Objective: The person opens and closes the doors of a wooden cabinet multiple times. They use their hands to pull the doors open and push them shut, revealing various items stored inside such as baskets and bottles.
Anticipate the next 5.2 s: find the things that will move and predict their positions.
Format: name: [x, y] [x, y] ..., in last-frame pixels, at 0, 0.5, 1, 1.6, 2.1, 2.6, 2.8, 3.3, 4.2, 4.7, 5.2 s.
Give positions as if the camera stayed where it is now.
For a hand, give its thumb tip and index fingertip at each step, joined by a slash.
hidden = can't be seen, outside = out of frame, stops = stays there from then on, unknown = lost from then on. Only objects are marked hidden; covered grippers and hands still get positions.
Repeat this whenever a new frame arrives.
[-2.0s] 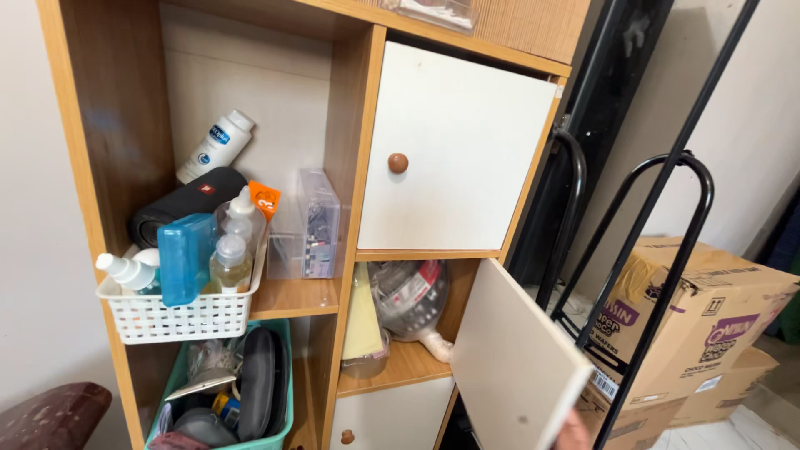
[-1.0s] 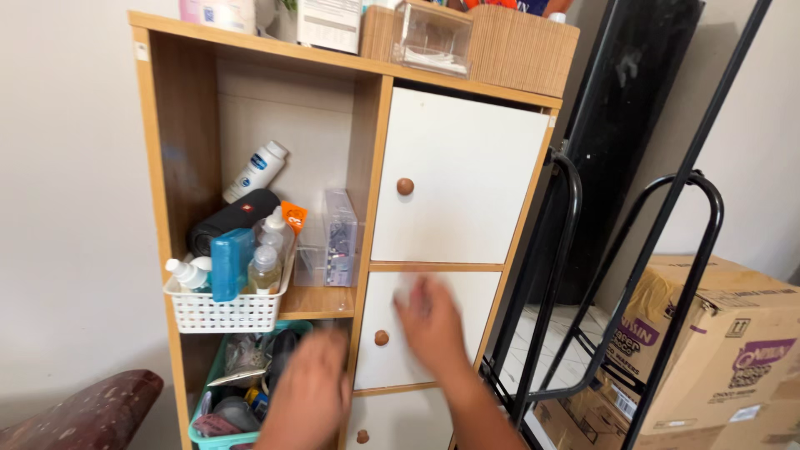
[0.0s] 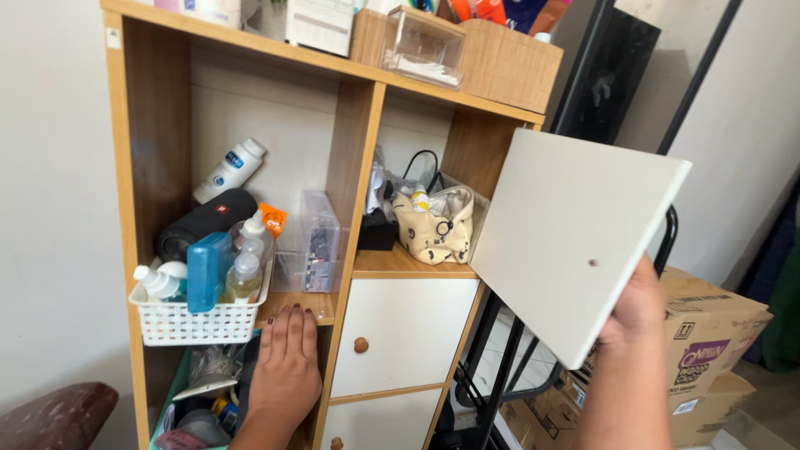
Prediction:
white cabinet door with wooden knob: [569, 238] [436, 191] [456, 215] [537, 246] [435, 196] [450, 206] [476, 230] [535, 245] [442, 188] stops
white cabinet door with wooden knob: [400, 337] [400, 337] [400, 337] [400, 337] [400, 337] [400, 337] [400, 337] [400, 337] [405, 328] [507, 377] [410, 348]
right hand: [610, 237]/[587, 228] [400, 201]/[392, 184] [437, 222]/[436, 226] [599, 249]/[578, 246] [387, 214]/[388, 187] [410, 211]/[417, 216] [485, 223]/[474, 228] [589, 239]/[566, 238] [358, 343]/[357, 342] [537, 413]/[534, 402] [392, 392]/[389, 380]

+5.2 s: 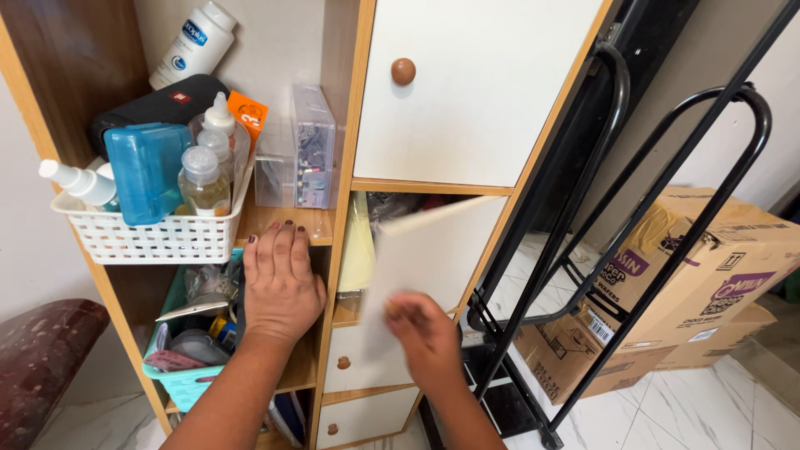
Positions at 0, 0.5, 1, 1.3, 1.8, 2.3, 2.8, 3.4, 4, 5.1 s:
white cabinet door with wooden knob: [419, 275] [415, 273] [535, 309] [472, 308] [420, 258] [508, 303] [480, 306] [420, 264] [542, 300] [421, 254]
right hand: [397, 319]/[394, 306] [389, 297]/[387, 296] [577, 335]/[564, 318] [481, 340]/[473, 329] [363, 269]/[362, 265] [527, 338]/[511, 329] [488, 341]/[484, 335] [376, 293]/[375, 280] [584, 351]/[569, 326] [344, 372]/[342, 359]

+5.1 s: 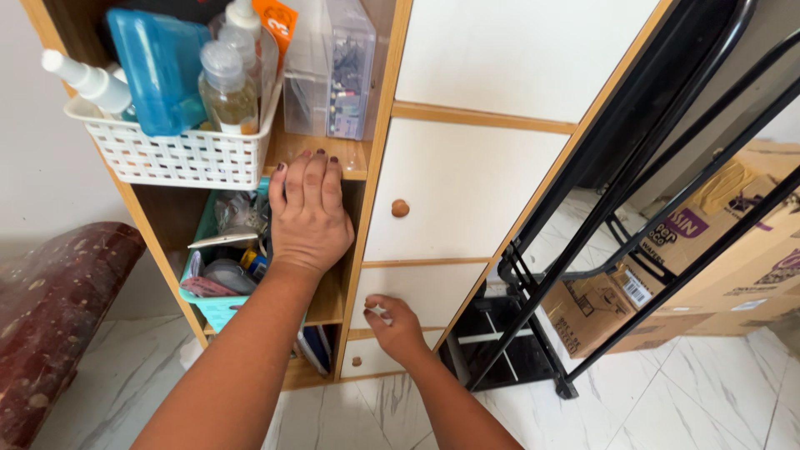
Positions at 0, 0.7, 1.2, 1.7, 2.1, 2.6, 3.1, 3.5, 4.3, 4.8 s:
white cabinet door with wooden knob: [415, 295] [492, 345] [415, 303] [413, 308] [483, 341] [420, 311] [414, 310] [490, 345] [418, 298] [396, 300]
right hand: [370, 312]/[368, 299] [498, 380]/[503, 370] [385, 331]/[376, 319] [395, 330]/[385, 335] [491, 379]/[494, 370] [405, 337]/[392, 339] [395, 320]/[381, 326] [513, 377]/[507, 368] [385, 314]/[371, 311] [394, 228]/[403, 210]

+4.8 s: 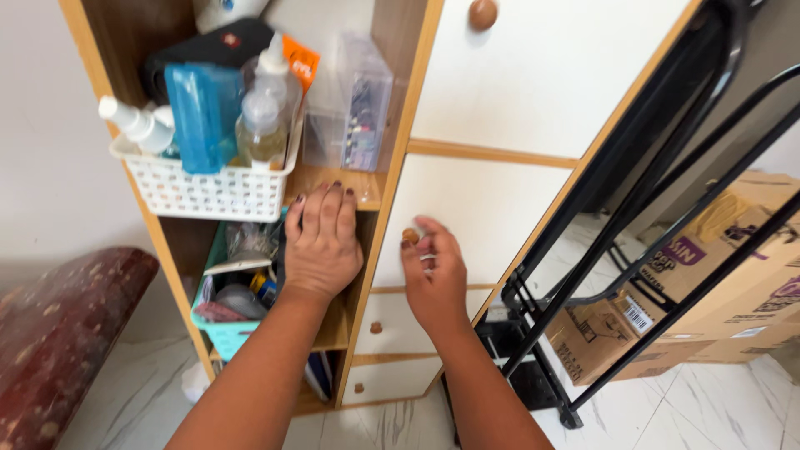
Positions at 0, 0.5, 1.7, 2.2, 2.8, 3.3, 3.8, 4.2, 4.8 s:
white cabinet door with wooden knob: [540, 60] [540, 60] [540, 60] [540, 60] [540, 60] [540, 60] [540, 60] [540, 60] [676, 83]
white cabinet door with wooden knob: [468, 225] [543, 289] [465, 237] [572, 293] [471, 249] [496, 194] outside stops
left hand: [347, 227]/[348, 190] [345, 230]/[348, 194] [345, 230]/[348, 193] [347, 230]/[349, 193] [344, 229]/[346, 190] [348, 227]/[349, 186] [326, 286]/[320, 229] [407, 246]/[415, 172] outside
right hand: [408, 252]/[416, 235] [568, 319]/[552, 309] [419, 250]/[414, 254] [601, 327]/[589, 311] [436, 266]/[424, 269] [428, 230]/[412, 231] [418, 233]/[411, 223] [422, 148]/[435, 110] [600, 199]/[622, 191]

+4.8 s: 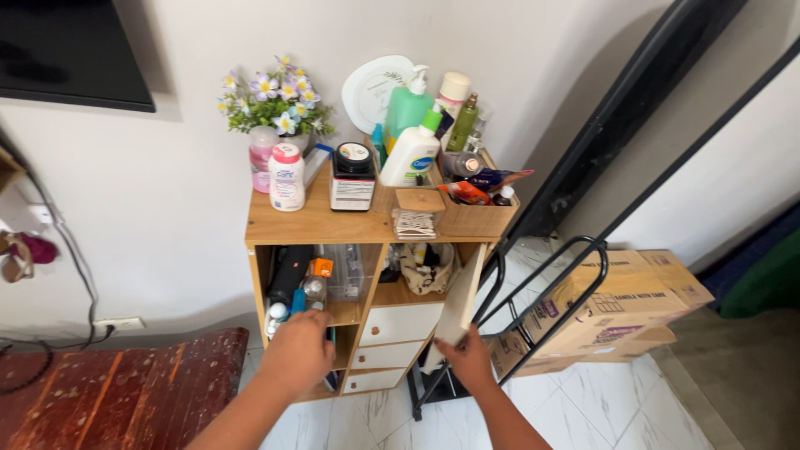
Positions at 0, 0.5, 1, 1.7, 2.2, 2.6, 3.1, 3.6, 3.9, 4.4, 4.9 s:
white cabinet door with wooden knob: [458, 306] [407, 301] [401, 284] [430, 332] [406, 304] [396, 289] [397, 283] [399, 298] [403, 309] [397, 301] [405, 281]
left hand: [323, 343]/[327, 324] [367, 352]/[355, 299] [322, 285]/[317, 280] [300, 279]/[309, 247] [299, 280]/[306, 245] [296, 279]/[306, 244] [297, 277]/[308, 245] [299, 277]/[309, 247] [299, 278]/[309, 246] stops
right hand: [435, 342]/[452, 330] [367, 346]/[401, 308] [360, 319]/[355, 304] [428, 397]/[419, 360] [385, 357]/[379, 340] [359, 311]/[357, 308] [362, 290]/[357, 289] [372, 330]/[368, 326] [386, 345]/[384, 340] [364, 321]/[361, 317] [369, 324]/[370, 302]

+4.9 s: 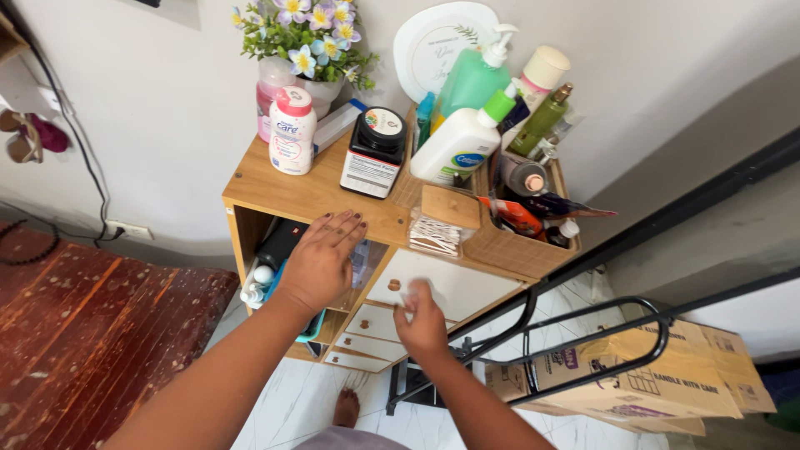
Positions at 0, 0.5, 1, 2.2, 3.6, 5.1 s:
white cabinet door with wooden knob: [385, 328] [405, 324] [418, 365] [420, 374] [400, 343] [401, 315]
right hand: [396, 312]/[404, 291] [363, 342]/[363, 320] [401, 412]/[398, 396] [408, 413]/[405, 402] [373, 374]/[369, 359] [367, 339]/[370, 321]

